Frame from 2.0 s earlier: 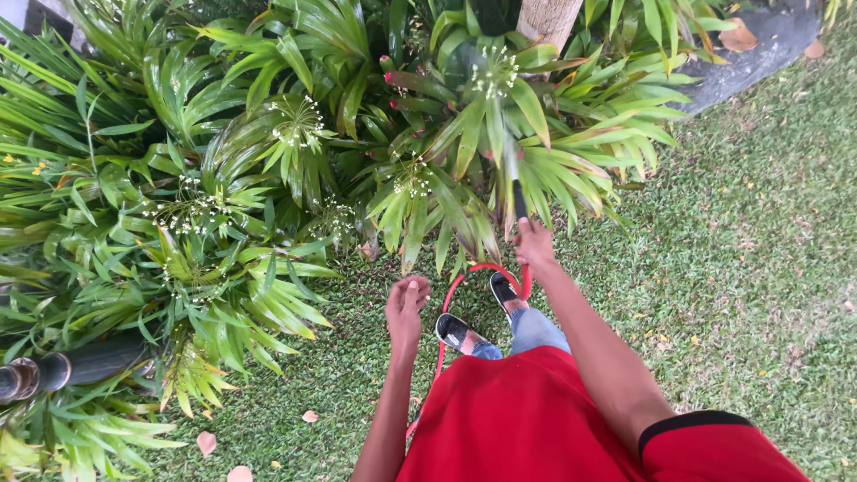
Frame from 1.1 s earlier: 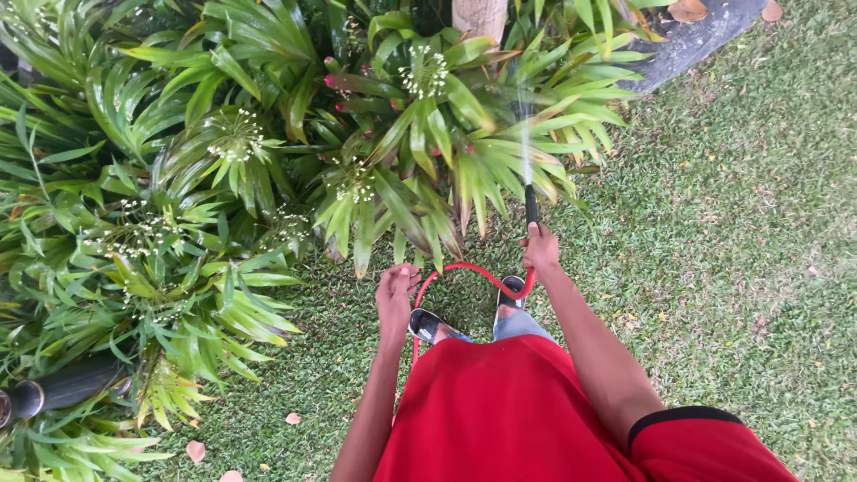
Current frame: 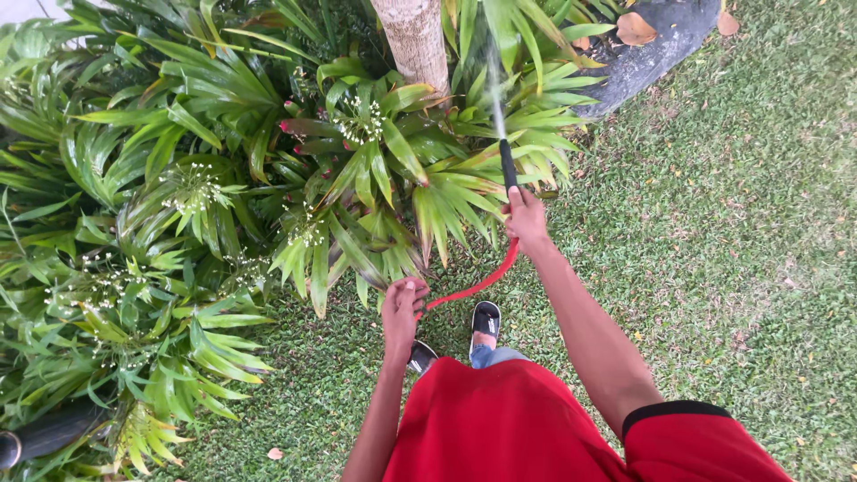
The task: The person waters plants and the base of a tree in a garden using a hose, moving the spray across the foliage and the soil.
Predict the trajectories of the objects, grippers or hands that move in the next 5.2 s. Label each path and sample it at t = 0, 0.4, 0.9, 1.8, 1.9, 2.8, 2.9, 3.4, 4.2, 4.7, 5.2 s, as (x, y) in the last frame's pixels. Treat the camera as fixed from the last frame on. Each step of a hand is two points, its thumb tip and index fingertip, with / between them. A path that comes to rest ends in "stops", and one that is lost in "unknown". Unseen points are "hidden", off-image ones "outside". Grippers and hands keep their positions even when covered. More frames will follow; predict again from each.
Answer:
red garden hose with black nozzle: (513, 250) (520, 238) (535, 234) (534, 288) (529, 292) (487, 295) (487, 296) (450, 307) (416, 325) (424, 304) (441, 316)
left hand: (409, 283)/(416, 281) (405, 280)/(412, 276) (413, 272)/(421, 268) (426, 275)/(432, 272) (425, 278)/(432, 274) (402, 296)/(408, 290) (399, 297)/(406, 292) (376, 312)/(383, 304) (333, 338)/(340, 330) (303, 352)/(311, 343) (299, 349)/(309, 340)
right hand: (513, 189)/(506, 194) (516, 171)/(509, 172) (548, 167)/(539, 168) (515, 230)/(511, 235) (502, 237)/(500, 239) (453, 230)/(458, 242) (448, 237)/(448, 245) (412, 267)/(415, 248) (357, 286)/(354, 270) (363, 248)/(368, 238) (375, 253)/(382, 244)

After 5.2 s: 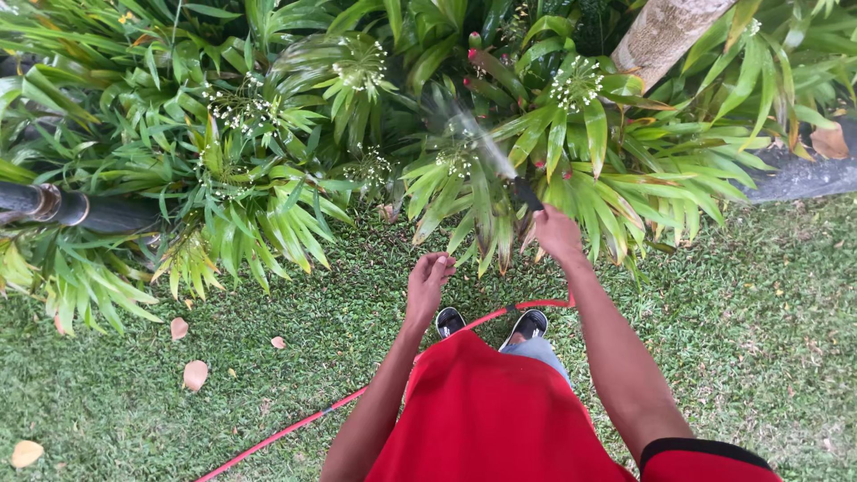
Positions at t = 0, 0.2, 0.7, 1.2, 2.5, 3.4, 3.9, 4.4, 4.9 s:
red garden hose with black nozzle: (569, 300) (577, 313) (572, 338) (555, 323) (520, 272) (497, 296) (478, 318) (523, 314) (511, 290)
left hand: (440, 259)/(446, 256) (442, 262)/(449, 260) (453, 264)/(459, 263) (448, 267)/(454, 265) (424, 265)/(431, 259) (406, 273)/(413, 267) (407, 280)/(413, 275) (408, 290)/(412, 286) (421, 283)/(425, 278)
right hand: (538, 210)/(542, 206) (556, 223)/(560, 223) (570, 268)/(573, 270) (544, 252)/(549, 248) (495, 187)/(502, 170) (442, 225)/(443, 207) (436, 263)/(434, 244) (485, 238)/(489, 225) (444, 239)/(439, 222)

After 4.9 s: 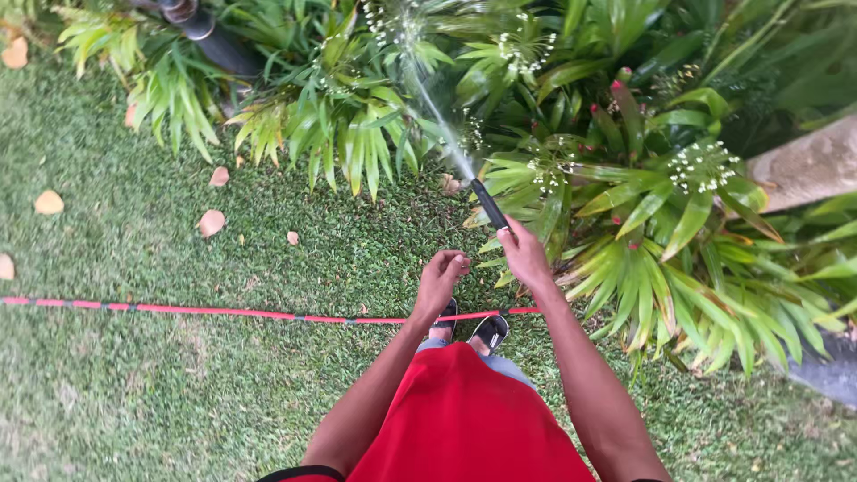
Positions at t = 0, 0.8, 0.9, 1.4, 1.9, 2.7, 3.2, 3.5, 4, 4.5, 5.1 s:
red garden hose with black nozzle: (532, 311) (454, 220) (433, 221) (389, 189) (375, 114) (385, 53) (408, 54) (430, 58) (470, 69) (480, 63) (503, 73)
left hand: (457, 258)/(461, 256) (372, 223)/(379, 220) (357, 208)/(365, 205) (304, 165)/(313, 164) (298, 147)/(308, 148) (318, 93)/(326, 96) (328, 85)/(337, 87) (346, 71)/(353, 73) (358, 65)/(366, 69) (361, 67)/(368, 70) (360, 74)/(367, 76)
right hand: (501, 233)/(504, 215) (407, 160)/(411, 147) (390, 143)/(394, 129) (322, 108)/(323, 96) (335, 38)/(343, 27) outside outside outside (449, 7)/(451, 8) (448, 0)/outside (482, 5)/(482, 11)

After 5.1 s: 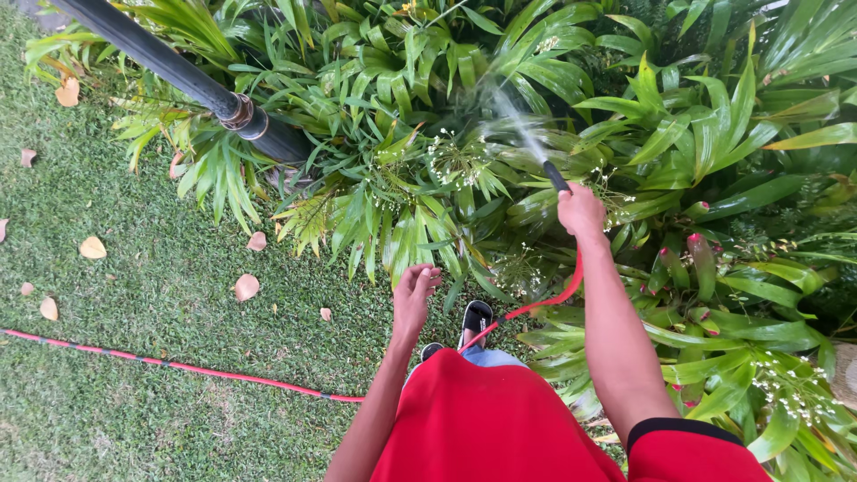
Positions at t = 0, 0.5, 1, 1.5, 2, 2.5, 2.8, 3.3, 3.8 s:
red garden hose with black nozzle: (578, 268) (595, 273) (516, 305) (495, 320) (487, 329) (508, 381) (532, 426) outside outside
left hand: (425, 271)/(430, 266) (432, 269)/(437, 265) (424, 278)/(429, 273) (397, 307)/(403, 300) (361, 349)/(369, 341) (360, 386)/(369, 379) (389, 387)/(398, 380) (447, 408)/(453, 403) outside
right hand: (563, 191)/(561, 190) (596, 197)/(596, 202) (482, 222)/(486, 208) (474, 271)/(478, 256) (416, 303)/(421, 284) (457, 355)/(471, 337) (499, 380)/(512, 367) (570, 440)/(580, 426) outside

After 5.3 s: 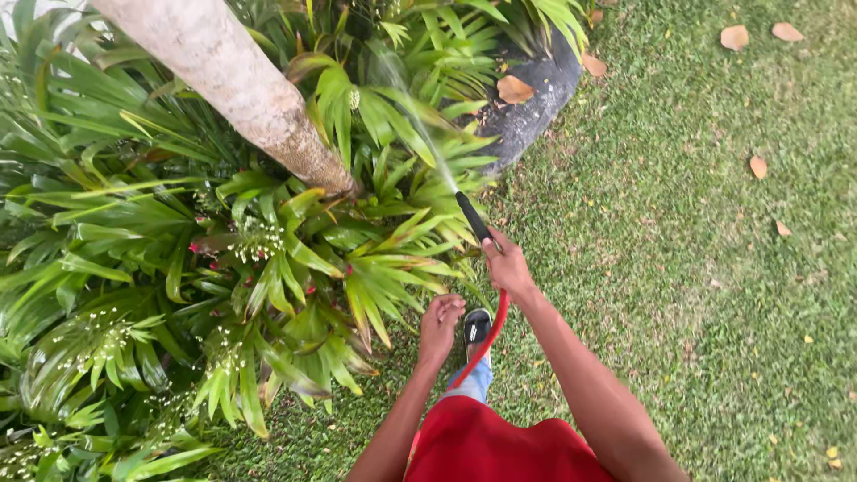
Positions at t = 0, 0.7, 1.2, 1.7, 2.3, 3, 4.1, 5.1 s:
red garden hose with black nozzle: (503, 305) (507, 192) (559, 105) (620, 26) outside outside outside outside
left hand: (456, 305)/(457, 299) (488, 244)/(479, 245) (544, 162)/(533, 163) (608, 83)/(598, 92) outside/(617, 0) outside outside/(577, 6) (627, 40)/(621, 47)
right hand: (486, 243)/(486, 230) (500, 126)/(494, 123) (544, 48)/(539, 50) outside outside outside outside outside

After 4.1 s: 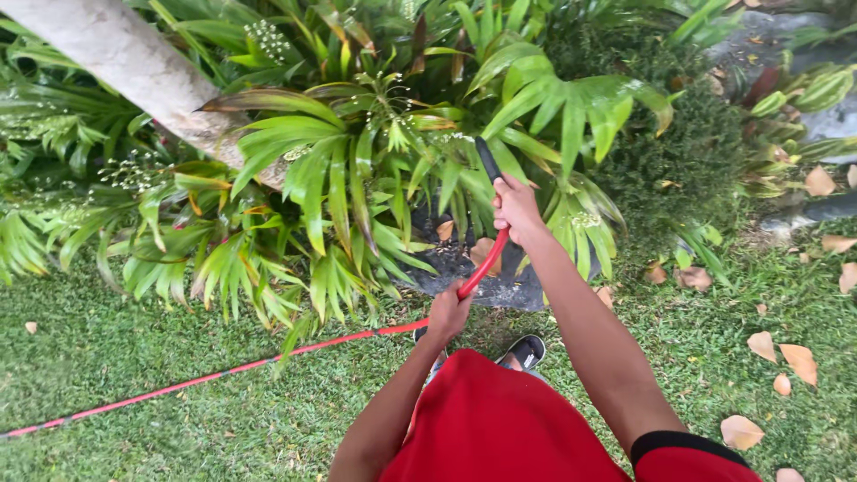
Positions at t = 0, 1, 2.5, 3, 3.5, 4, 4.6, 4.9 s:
red garden hose with black nozzle: (498, 246) (553, 263) (705, 396) (792, 331) (740, 341) (725, 374) (727, 456) (726, 466)
left hand: (473, 289)/(467, 288) (480, 355)/(478, 352) outside (740, 445)/(731, 440) (679, 435)/(677, 443) (695, 431)/(669, 427) outside outside
right hand: (498, 180)/(491, 173) (547, 203)/(542, 204) (698, 339)/(701, 346) (773, 269)/(781, 277) (732, 284)/(732, 290) (719, 325)/(710, 323) (681, 411)/(655, 396) (677, 421)/(654, 410)

